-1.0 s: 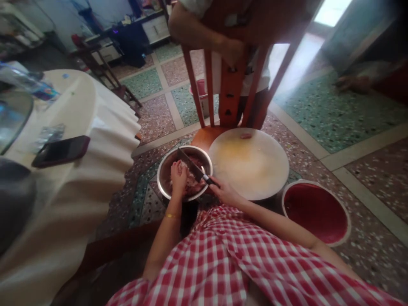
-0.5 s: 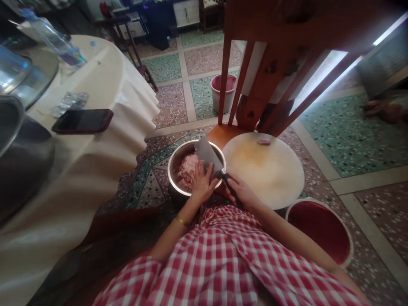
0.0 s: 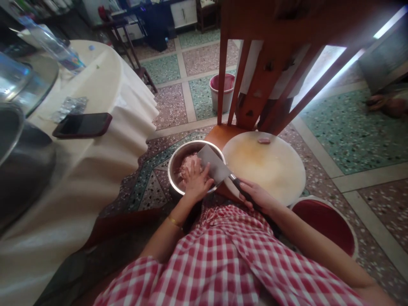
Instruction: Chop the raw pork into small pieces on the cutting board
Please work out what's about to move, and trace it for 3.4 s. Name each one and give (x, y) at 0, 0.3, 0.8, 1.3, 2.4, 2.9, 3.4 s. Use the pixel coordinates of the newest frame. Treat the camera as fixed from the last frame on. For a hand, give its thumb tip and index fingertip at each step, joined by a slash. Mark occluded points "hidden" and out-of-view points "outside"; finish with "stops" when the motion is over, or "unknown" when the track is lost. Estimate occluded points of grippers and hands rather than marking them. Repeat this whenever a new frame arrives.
steel cleaver with black handle: (216, 167) (217, 173) (219, 173) (221, 171) (298, 174) (262, 160) (242, 164)
heap of chopped raw pork: (189, 171) (189, 170) (190, 170) (196, 173) (203, 168) stops
left hand: (211, 179)/(207, 164) (212, 177)/(208, 162) (216, 184)/(214, 167) (195, 166)/(192, 155) (199, 168)/(193, 157) unknown
right hand: (239, 184)/(232, 177) (244, 189)/(234, 182) (246, 188)/(237, 181) (249, 190)/(240, 183) (306, 204)/(303, 195) (278, 180)/(275, 174) (268, 175)/(261, 171)

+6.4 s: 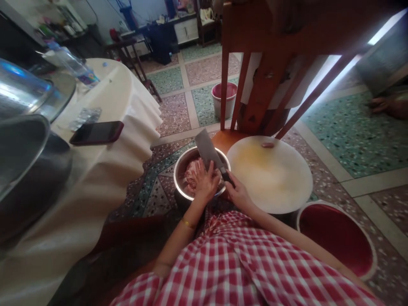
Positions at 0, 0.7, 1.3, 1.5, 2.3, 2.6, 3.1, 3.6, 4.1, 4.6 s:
steel cleaver with black handle: (210, 153) (218, 164) (222, 169) (220, 161) (215, 154) (212, 160) (200, 181) (229, 172) (270, 166) (248, 163)
heap of chopped raw pork: (196, 175) (198, 174) (203, 176) (200, 174) (199, 174) (204, 176) (201, 171) (203, 173) (205, 173) hidden
left hand: (216, 176)/(211, 162) (212, 178)/(206, 164) (199, 170)/(192, 159) (215, 180)/(210, 165) (211, 181)/(212, 165) (181, 170)/(174, 158) (224, 181)/(222, 166) (204, 173)/(201, 164) (205, 175)/(199, 165) unknown
right hand: (226, 182)/(225, 171) (239, 188)/(235, 177) (248, 192)/(241, 182) (241, 187)/(237, 175) (232, 180)/(227, 174) (242, 183)/(237, 174) (243, 184)/(234, 181) (271, 184)/(258, 179) (292, 191)/(291, 183) (275, 182)/(270, 173)

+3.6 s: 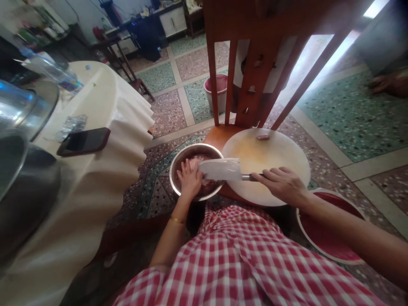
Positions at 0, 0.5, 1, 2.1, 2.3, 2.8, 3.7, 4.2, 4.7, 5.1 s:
steel cleaver with black handle: (224, 170) (266, 159) (244, 158) (248, 175) (247, 175) (247, 177) (255, 183) (219, 162) (251, 154) (259, 175)
right hand: (266, 179)/(253, 175) (289, 184)/(288, 175) (272, 176)/(267, 167) (269, 199)/(266, 202) (269, 199)/(268, 204) (275, 198)/(275, 201) (278, 203)/(272, 203) (244, 182)/(244, 186) (274, 183)/(271, 185) (279, 207)/(275, 205)

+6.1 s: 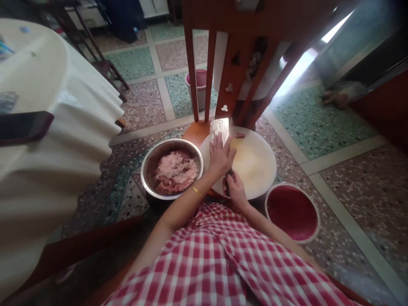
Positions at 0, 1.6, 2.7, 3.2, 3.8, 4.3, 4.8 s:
steel cleaver with black handle: (221, 136) (207, 159) (227, 162) stops
left hand: (234, 149)/(230, 136) (149, 161)/(160, 161) (166, 153)/(168, 156) (173, 155)/(175, 157) (173, 172)/(174, 170) (178, 179)/(178, 175) (178, 161)/(178, 152)
right hand: (226, 175)/(226, 176) (234, 182)/(231, 179) (247, 185)/(246, 177) (196, 177)/(195, 171) stops

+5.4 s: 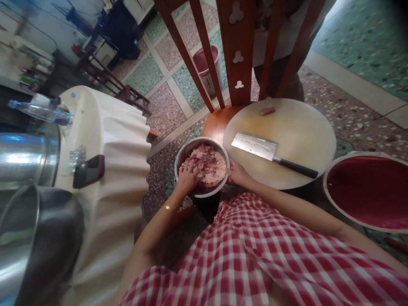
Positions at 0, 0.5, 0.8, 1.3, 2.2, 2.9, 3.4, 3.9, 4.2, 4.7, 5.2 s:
left hand: (201, 178)/(201, 170) (217, 169)/(218, 168) (201, 173)/(200, 164) (207, 168)/(209, 158) (212, 162)/(213, 156) (202, 158)/(200, 156) (213, 169)/(209, 155) (214, 154)/(214, 152) (207, 169)/(206, 165) unknown

